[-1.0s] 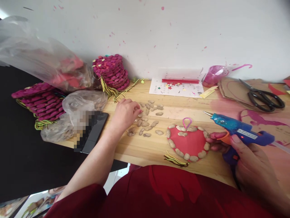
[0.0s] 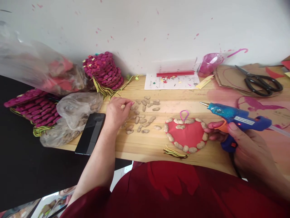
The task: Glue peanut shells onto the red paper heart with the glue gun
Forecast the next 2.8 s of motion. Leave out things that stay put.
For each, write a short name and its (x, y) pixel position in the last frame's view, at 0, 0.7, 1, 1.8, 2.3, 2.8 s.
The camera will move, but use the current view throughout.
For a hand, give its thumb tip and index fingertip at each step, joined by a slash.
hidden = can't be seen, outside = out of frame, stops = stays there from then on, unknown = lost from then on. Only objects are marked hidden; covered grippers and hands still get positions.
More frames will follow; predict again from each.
left hand: (131, 103)/(132, 105) (135, 110)/(135, 110) (136, 110)/(135, 111) (137, 114)/(140, 114) (136, 112)/(138, 114) (125, 112)/(126, 113)
right hand: (224, 123)/(215, 128) (230, 121)/(218, 128) (232, 120)/(218, 126) (227, 121)/(217, 126) stops

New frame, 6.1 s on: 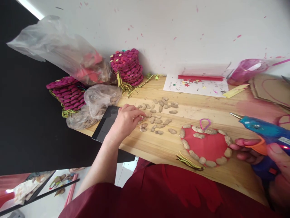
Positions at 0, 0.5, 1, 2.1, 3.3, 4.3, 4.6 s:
blue hot glue gun: hidden hidden (282, 139) outside outside outside outside
peanut shell: hidden hidden (145, 120) (217, 140) (215, 141) stops
left hand: (140, 116)/(144, 116) (137, 114)/(139, 115) (141, 117)/(142, 118) (214, 138)/(211, 139) (204, 140)/(207, 139) (206, 131)/(198, 134) (197, 124)/(197, 126)

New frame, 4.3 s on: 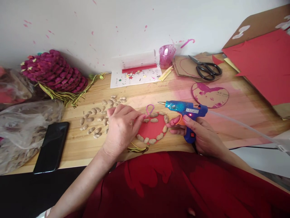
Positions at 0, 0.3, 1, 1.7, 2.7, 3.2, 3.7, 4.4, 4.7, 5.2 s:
left hand: (144, 115)/(142, 120) (134, 112)/(138, 113) (151, 119)/(152, 119) (155, 118)/(153, 122) (155, 120)/(153, 123) (130, 111)/(131, 114) (104, 104)/(105, 110) (121, 106)/(123, 108) (96, 100)/(98, 103) (95, 110)/(98, 108)

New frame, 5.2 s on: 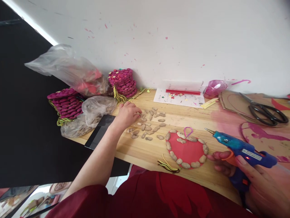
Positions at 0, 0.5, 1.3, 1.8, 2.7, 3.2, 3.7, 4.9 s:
blue hot glue gun: (242, 150) (243, 150) (245, 151) (247, 153) (251, 175) (249, 174) stops
peanut shell: hidden hidden (143, 112) (166, 126) (190, 147) (189, 146) (189, 147) (190, 148)
left hand: (138, 115)/(140, 114) (139, 113)/(141, 115) (142, 112)/(143, 112) (168, 128)/(162, 129) (195, 152)/(188, 149) (193, 151)/(188, 148) (192, 152)/(188, 149) (196, 154)/(188, 151)
right hand: (227, 155)/(223, 154) (227, 155)/(221, 155) (230, 157)/(222, 155) (234, 154)/(225, 159) (242, 185)/(240, 207) (240, 184)/(232, 198) (239, 183)/(234, 205) (238, 183)/(233, 196)

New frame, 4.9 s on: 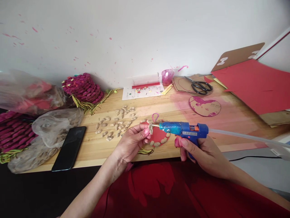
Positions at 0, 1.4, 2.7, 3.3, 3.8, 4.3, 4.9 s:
blue hot glue gun: (186, 130) (185, 137) (184, 116) stops
peanut shell: (150, 128) (148, 127) (160, 126) stops
left hand: (153, 131)/(151, 131) (151, 130)/(147, 131) (158, 126)/(159, 127) (158, 124)/(158, 126) (154, 123)/(156, 123) (158, 125)/(158, 126) (158, 124)/(159, 127)
right hand: (180, 139)/(182, 149) (181, 146)/(185, 162) (179, 120)/(173, 126) stops

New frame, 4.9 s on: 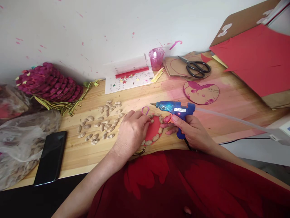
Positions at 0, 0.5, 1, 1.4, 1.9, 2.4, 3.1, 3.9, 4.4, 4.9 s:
peanut shell: hidden hidden hidden hidden hidden hidden hidden hidden (92, 119) (99, 121)
left hand: (148, 120)/(150, 122) (148, 121)/(150, 121) (141, 136)/(151, 122) (140, 137)/(150, 121) (139, 136)/(150, 121) (146, 134)/(151, 121) (75, 119)/(82, 117) (86, 117)/(91, 117) (88, 115)/(92, 119) (98, 124)/(97, 121)
right hand: (171, 115)/(166, 121) (170, 115)/(166, 120) (171, 116)/(166, 121) (170, 116)/(167, 121) (170, 116)/(167, 120) (168, 118)/(167, 119) (165, 121)/(169, 122) (165, 120)/(170, 124) (167, 117)/(166, 123) (169, 117)/(165, 121)

